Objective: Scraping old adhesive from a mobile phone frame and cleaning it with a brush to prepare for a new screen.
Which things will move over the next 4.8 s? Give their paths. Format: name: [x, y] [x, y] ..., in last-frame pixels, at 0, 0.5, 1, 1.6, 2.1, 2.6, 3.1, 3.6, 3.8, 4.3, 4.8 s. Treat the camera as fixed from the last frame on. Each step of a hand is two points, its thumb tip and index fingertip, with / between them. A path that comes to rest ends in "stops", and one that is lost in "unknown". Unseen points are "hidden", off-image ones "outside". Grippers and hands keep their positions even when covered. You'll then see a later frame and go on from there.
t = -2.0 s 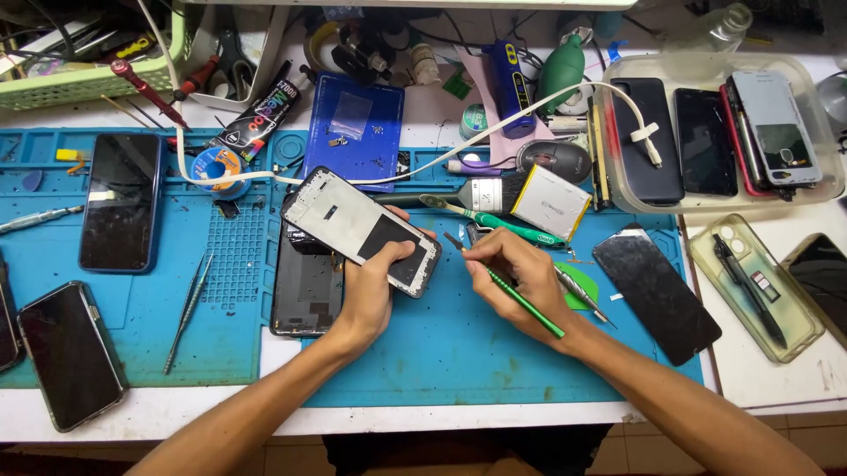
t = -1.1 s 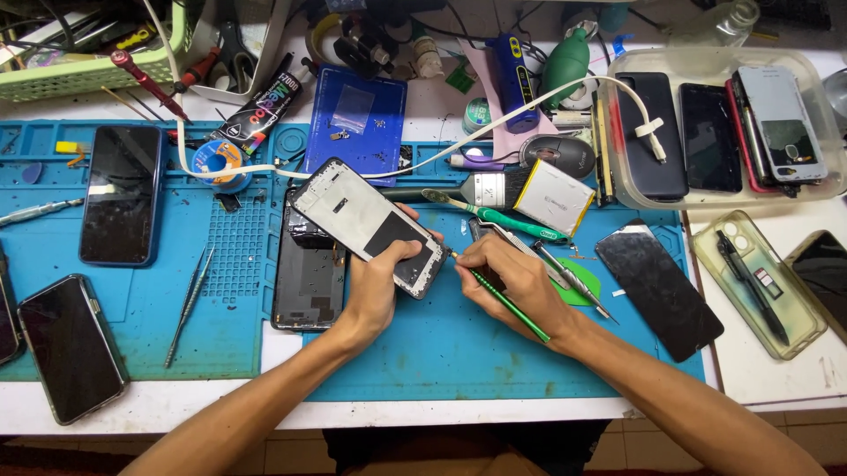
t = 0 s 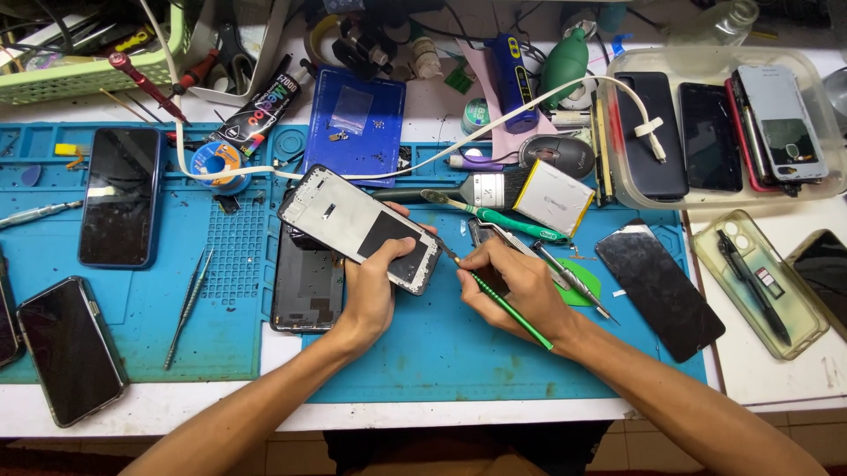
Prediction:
right hand: [459, 269]/[466, 265] [462, 268]/[468, 269] [465, 268]/[472, 269] [461, 265]/[463, 271] [464, 269]/[468, 282] [462, 269]/[469, 272] [461, 268]/[470, 270] [463, 262]/[469, 262] [461, 266]/[466, 269] [459, 268]/[462, 279] [456, 271]/[458, 279]

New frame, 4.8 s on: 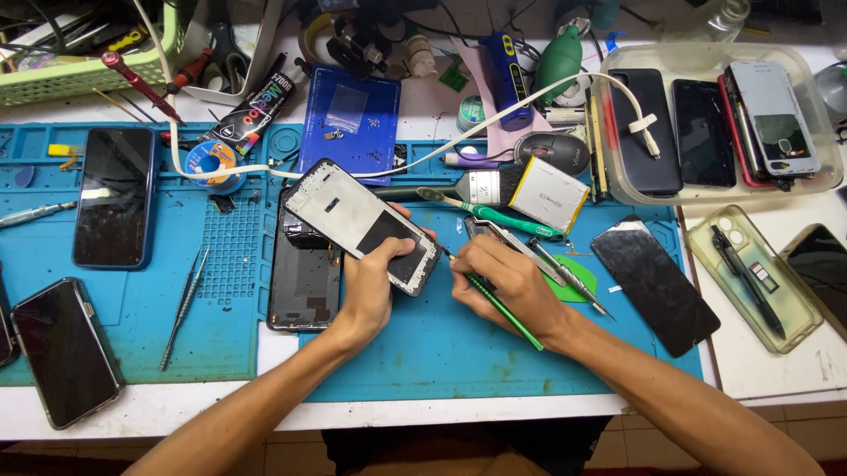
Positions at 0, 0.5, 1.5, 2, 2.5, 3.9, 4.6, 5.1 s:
silver and black phone frame: [363, 226] [359, 226] [360, 226] [353, 229] [353, 229] [365, 265] [370, 273] [369, 265]
green-handled precision knife: [494, 301] [501, 298] [507, 277] [495, 294] [497, 293] [504, 300] [506, 298] [509, 272]
left hand: [425, 235]/[415, 216] [415, 238]/[415, 210] [421, 235]/[412, 210] [422, 232]/[411, 209] [415, 231]/[412, 206] [431, 251]/[442, 216] [454, 258]/[455, 223] [455, 268]/[405, 197]
right hand: [452, 268]/[454, 276] [456, 269]/[461, 267] [469, 249]/[471, 244] [457, 263]/[461, 263] [457, 261]/[463, 262] [465, 264]/[472, 259] [467, 258]/[472, 259] [473, 236]/[463, 235]

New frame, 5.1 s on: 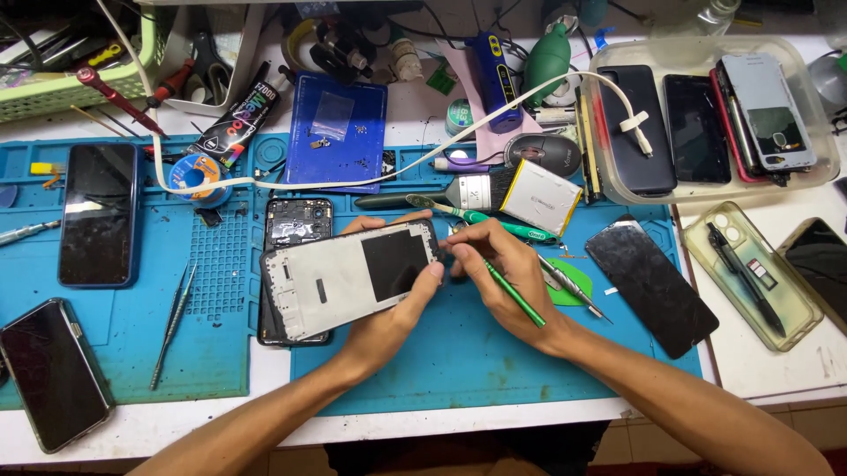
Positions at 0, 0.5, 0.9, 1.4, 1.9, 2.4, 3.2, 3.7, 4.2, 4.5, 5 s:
silver and black phone frame: [352, 280] [423, 240] [412, 281] [382, 300] [383, 300] [382, 301] [382, 298] [375, 288] [374, 283] [386, 268] [411, 203]
green-handled precision knife: [499, 279] [562, 231] [532, 245] [490, 303] [491, 298] [493, 293] [491, 293] [492, 285] [492, 284] [507, 269] [550, 239]
left hand: [441, 279]/[387, 209] [401, 272]/[312, 170] [444, 307]/[445, 230] [421, 327]/[415, 252] [422, 326]/[415, 253] [424, 326]/[415, 254] [423, 322]/[417, 250] [402, 314]/[412, 247] [399, 311]/[412, 248] [398, 302]/[442, 250] [454, 292]/[379, 193]
right hand: [462, 244]/[451, 242] [505, 208]/[527, 201] [481, 229]/[497, 226] [457, 277]/[459, 273] [460, 272]/[463, 269] [456, 267]/[463, 266] [456, 263]/[462, 268] [452, 259]/[462, 265] [451, 252]/[453, 251] [455, 252]/[449, 219] [487, 211]/[480, 207]

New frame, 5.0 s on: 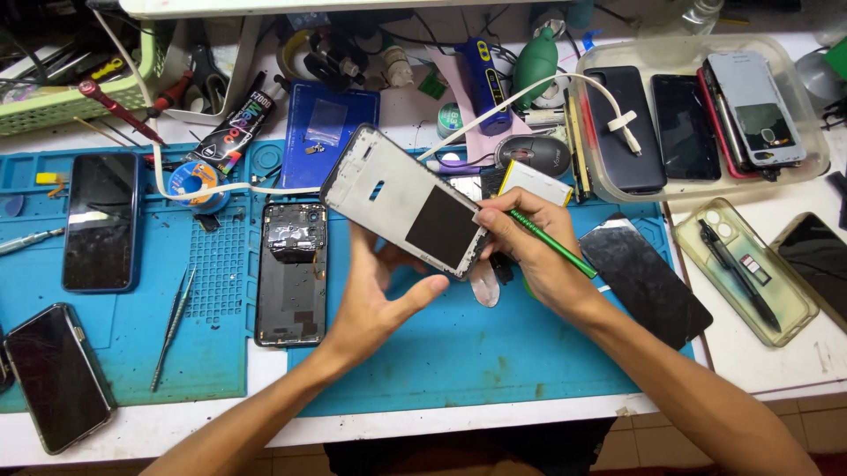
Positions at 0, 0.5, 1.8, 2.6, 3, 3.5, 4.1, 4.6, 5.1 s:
silver and black phone frame: [405, 202] [358, 246] [357, 245] [355, 242] [364, 243] [379, 249] [387, 254] [386, 257] [356, 248]
green-handled precision knife: [543, 237] [502, 294] [495, 289] [497, 297] [490, 297] [491, 298] [494, 301] [490, 298] [502, 308]
left hand: [446, 289]/[374, 193] [428, 237]/[418, 203] [412, 238]/[405, 205] [416, 234]/[437, 257] [417, 262]/[430, 224] [432, 268]/[448, 245] [444, 269]/[450, 251] [449, 272]/[451, 251] [413, 256]/[424, 234]
right hand: [480, 210]/[474, 206] [464, 260]/[455, 240] [454, 254]/[457, 256] [452, 273]/[454, 272] [446, 268]/[447, 267] [445, 267]/[449, 269] [449, 268]/[457, 269] [448, 269]/[450, 268] [453, 274]/[460, 278]

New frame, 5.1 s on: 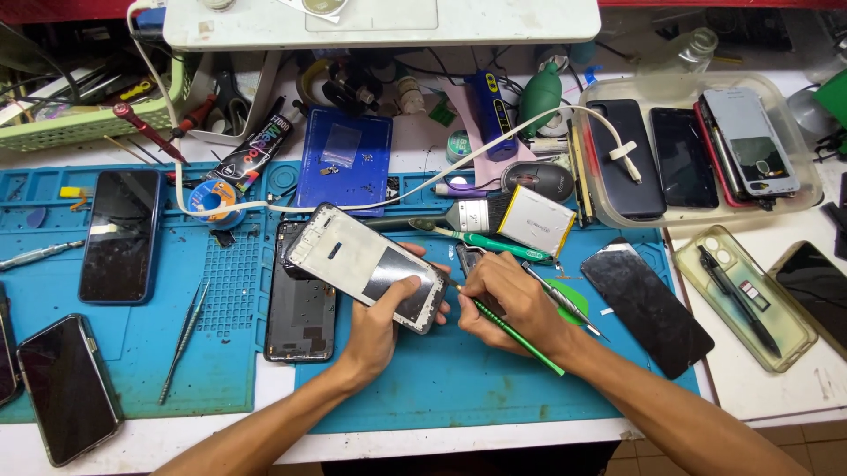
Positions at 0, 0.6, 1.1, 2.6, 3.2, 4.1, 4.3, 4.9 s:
green-handled precision knife: [507, 328] [501, 325] [505, 333] [507, 301] [508, 314] [507, 325] [502, 321] [513, 332]
left hand: [421, 276]/[432, 256] [418, 268]/[442, 265] [417, 270]/[434, 265] [411, 262]/[433, 259] [413, 260]/[431, 266] [415, 281]/[429, 252] [418, 283]/[433, 256] [410, 276]/[423, 249]
right hand: [458, 294]/[465, 298] [454, 294]/[461, 296] [454, 297]/[467, 303] [464, 270]/[462, 263] [460, 285]/[462, 281] [455, 294]/[459, 300] [454, 289]/[452, 294] [460, 300]/[463, 303]

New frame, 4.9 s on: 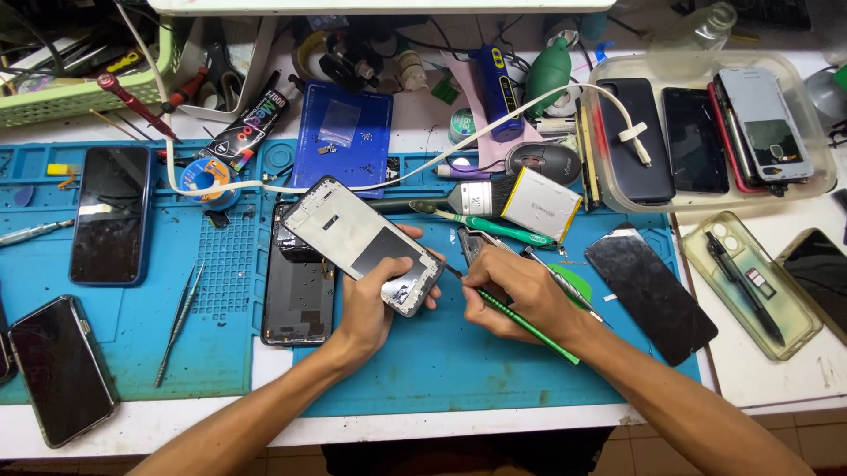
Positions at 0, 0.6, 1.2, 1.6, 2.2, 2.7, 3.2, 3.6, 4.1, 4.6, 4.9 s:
silver and black phone frame: [361, 246] [361, 249] [363, 251] [370, 252] [373, 252] [371, 251] [373, 253] [380, 256] [379, 255] [398, 260] [397, 262]
green-handled precision knife: [516, 319] [512, 324] [505, 323] [496, 314] [503, 319] [501, 312] [504, 317] [497, 313] [486, 308] [494, 302] [498, 308]
left hand: [411, 260]/[425, 233] [410, 254]/[431, 250] [413, 264]/[426, 237] [420, 269]/[432, 242] [423, 273]/[438, 245] [419, 270]/[436, 239] [420, 272]/[438, 243] [429, 279]/[446, 250] [433, 277]/[443, 245] [443, 263]/[440, 242] [443, 270]/[437, 237]
right hand: [462, 285]/[465, 288] [457, 288]/[463, 292] [456, 287]/[464, 294] [450, 281]/[459, 288] [450, 282]/[461, 289] [450, 281]/[456, 287] [451, 285]/[459, 288] [449, 278]/[454, 284] [444, 283]/[446, 272] [454, 277]/[457, 274] [457, 282]/[463, 282]

